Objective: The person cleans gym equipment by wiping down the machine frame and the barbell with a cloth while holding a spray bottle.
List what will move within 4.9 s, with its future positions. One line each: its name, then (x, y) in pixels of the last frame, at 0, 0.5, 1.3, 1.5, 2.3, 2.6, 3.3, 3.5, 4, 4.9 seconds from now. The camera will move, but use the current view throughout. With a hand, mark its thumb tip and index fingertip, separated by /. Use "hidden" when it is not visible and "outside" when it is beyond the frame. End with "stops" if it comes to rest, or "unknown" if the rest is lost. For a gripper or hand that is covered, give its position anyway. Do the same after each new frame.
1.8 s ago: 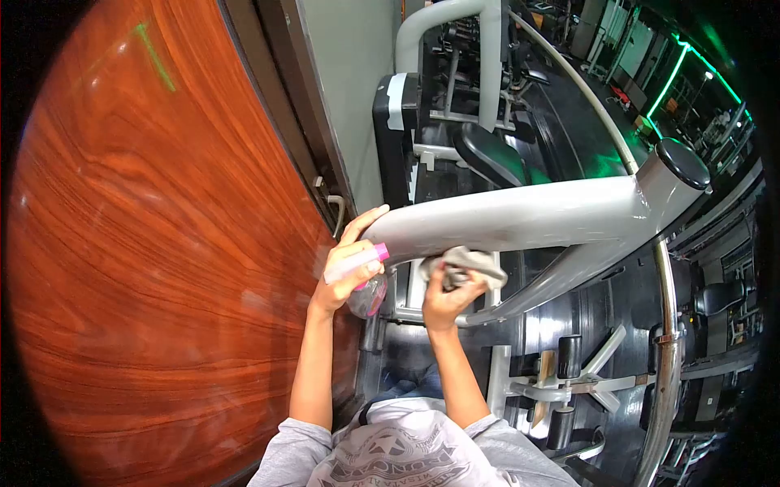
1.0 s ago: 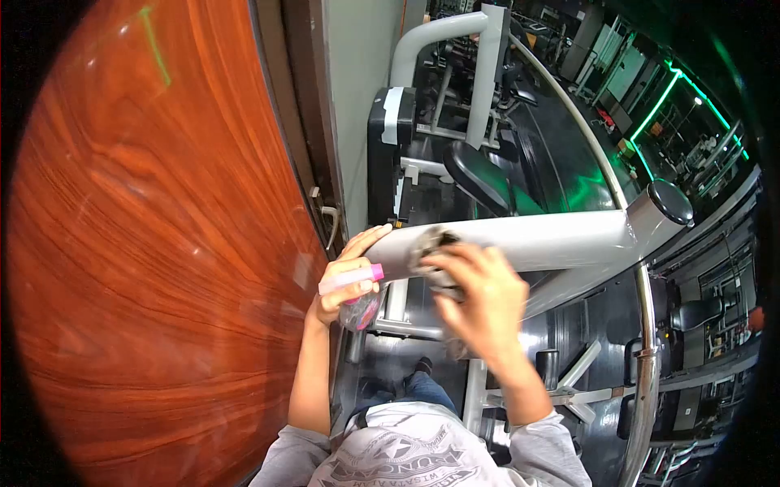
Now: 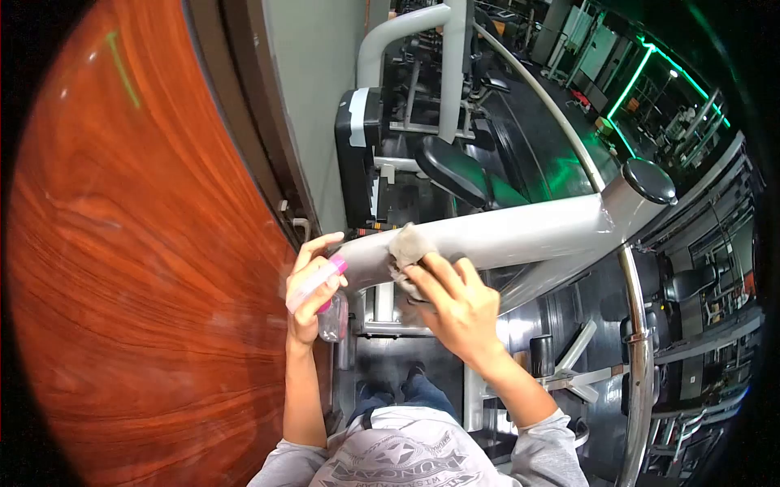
clear spray bottle with pink nozzle: (327, 303) (408, 313) (438, 312) (442, 311) (442, 312) (446, 312) (479, 322) (528, 320) (535, 312) (598, 235)
grey cleaning cloth: (411, 258) (479, 260) (445, 289) (545, 273) (499, 242) (548, 229) (589, 240) (528, 274) (531, 275) (677, 272)
left hand: (331, 279)/(344, 280) (440, 294)/(416, 287) (453, 292)/(434, 287) (456, 293)/(438, 287) (460, 296)/(441, 286) (466, 294)/(445, 283) (515, 294)/(483, 283) (569, 294)/(535, 277) (567, 282)/(545, 268) (655, 191)/(651, 187)
right hand: (423, 299)/(409, 262) (463, 286)/(471, 268) (445, 298)/(456, 284) (536, 271)/(560, 262) (513, 267)/(515, 246) (566, 234)/(563, 212) (587, 271)/(600, 239) (533, 284)/(544, 259) (524, 280)/(544, 264) (688, 266)/(694, 237)

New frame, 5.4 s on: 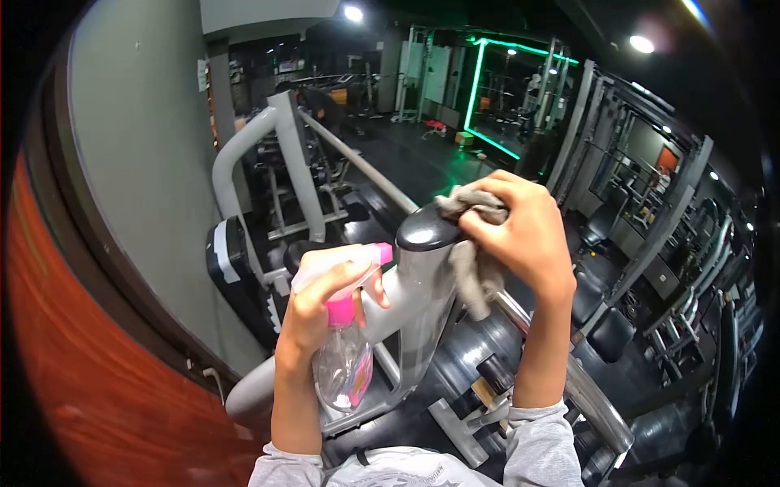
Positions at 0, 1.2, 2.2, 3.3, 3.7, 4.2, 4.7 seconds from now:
clear spray bottle with pink nozzle: (342, 329) (395, 361) (401, 360) (419, 359) (413, 360) (412, 364) (399, 388)
grey cleaning cloth: (473, 231) (469, 276) (440, 318) (457, 299) (465, 284) (445, 312) (417, 341)
left hand: (356, 256)/(389, 261) (417, 334)/(407, 332) (414, 337)/(394, 327) (431, 326)/(418, 331) (431, 331)/(415, 335) (437, 343)/(405, 337) (408, 368)/(391, 367)
right hand: (468, 211)/(464, 192) (460, 270)/(473, 246) (425, 323)/(438, 299) (455, 285)/(474, 270) (461, 275)/(481, 260) (429, 316)/(450, 293) (403, 345)/(412, 328)

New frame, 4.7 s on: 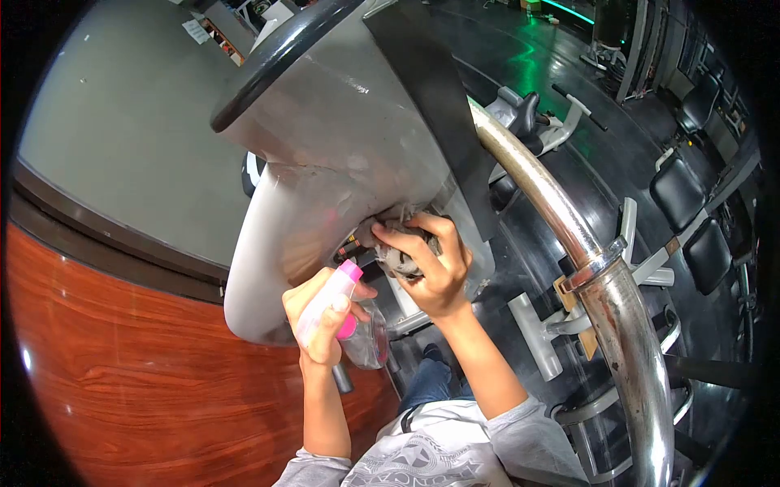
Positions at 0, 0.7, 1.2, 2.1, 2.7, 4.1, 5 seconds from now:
clear spray bottle with pink nozzle: (349, 321) (373, 331) (378, 330) (383, 324) (392, 312) (400, 319) (391, 321)
grey cleaning cloth: (402, 245) (472, 235) (463, 244) (451, 262) (466, 269) (471, 273) (441, 282)
left hand: (342, 298)/(359, 285) (369, 313)/(386, 302) (370, 312)/(388, 302) (373, 299)/(390, 299) (388, 280)/(401, 283) (414, 295)/(420, 299) (397, 293)/(406, 293)
right hand: (386, 250)/(383, 227) (469, 213)/(484, 200) (464, 228)/(478, 220) (461, 246)/(473, 240) (475, 264)/(484, 262) (485, 262)/(492, 259) (454, 267)/(464, 259)

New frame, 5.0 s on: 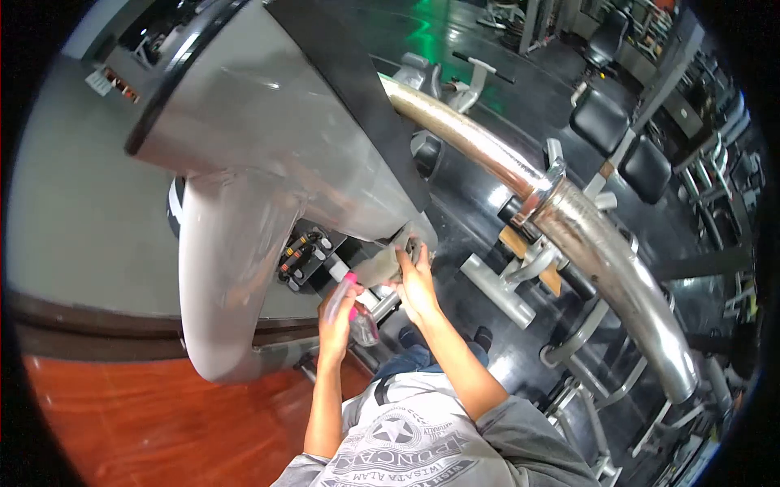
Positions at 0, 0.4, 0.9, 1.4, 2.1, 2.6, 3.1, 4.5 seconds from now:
clear spray bottle with pink nozzle: (353, 314) (367, 378) outside outside outside outside (634, 397) (649, 404)
grey cleaning cloth: (390, 262) (401, 308) (393, 416) outside outside (470, 440) (462, 436) (615, 279)
left hand: (351, 285)/(359, 282) (354, 359)/(362, 352) (386, 486)/(386, 473) outside outside (599, 484)/(578, 478) (658, 349)/(634, 370) (662, 348)/(642, 390)
right hand: (398, 243)/(405, 234) (403, 285)/(391, 269) (406, 434)/(354, 401) outside (561, 476)/outside (503, 415)/(434, 446) (493, 414)/(413, 443) (623, 283)/(623, 288)

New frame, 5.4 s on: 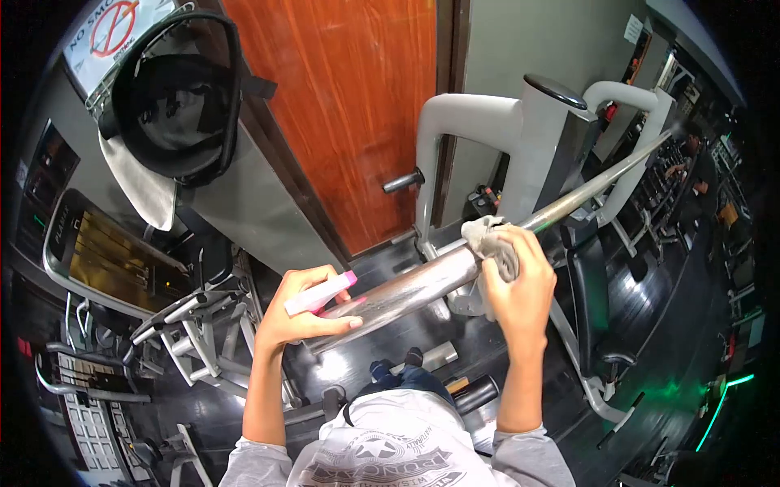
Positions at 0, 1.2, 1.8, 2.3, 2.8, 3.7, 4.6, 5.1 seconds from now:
clear spray bottle with pink nozzle: (322, 297) (289, 343) (292, 338) (294, 339) (285, 332) (275, 334) (282, 336) (283, 335)
grey cleaning cloth: (490, 252) (428, 270) (397, 284) (362, 299) (289, 344) (383, 311) (466, 285) (464, 295)
left hand: (359, 321)/(338, 299) (334, 349)/(311, 318) (329, 343)/(311, 320) (331, 347)/(313, 324) (284, 329)/(305, 323) (313, 364)/(300, 320) (327, 352)/(304, 317) (325, 345)/(302, 319)
right hand: (491, 256)/(496, 234) (420, 276)/(414, 251) (387, 302)/(385, 272) (357, 302)/(360, 279) (288, 337)/(290, 314) (394, 330)/(381, 328) (454, 292)/(474, 284) (480, 276)/(483, 273)

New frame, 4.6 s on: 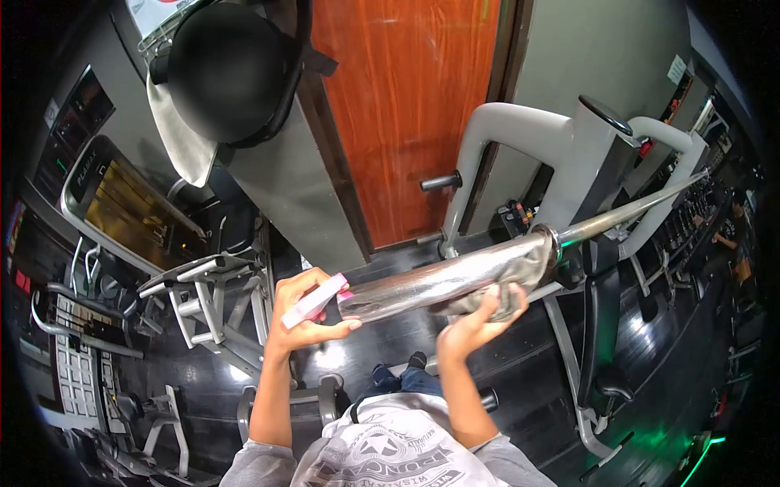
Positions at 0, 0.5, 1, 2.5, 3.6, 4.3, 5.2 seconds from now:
clear spray bottle with pink nozzle: (314, 303) (315, 303) (316, 306) (297, 239) (539, 201) (505, 228) (504, 231)
grey cleaning cloth: (503, 282) (496, 294) (528, 236) (501, 256) (522, 164) (555, 229) (585, 229)
left hand: (358, 326)/(340, 288) (357, 320)/(338, 290) (359, 325)/(342, 287) (331, 239)/(334, 232) (565, 209)/(540, 222) (530, 259)/(508, 240) (525, 262)/(517, 243)
right hand: (491, 287)/(510, 283) (517, 276)/(516, 276) (530, 248)/(530, 223) (480, 246)/(482, 233) (530, 171)/(523, 154) (561, 247)/(556, 231) (578, 252)/(583, 222)

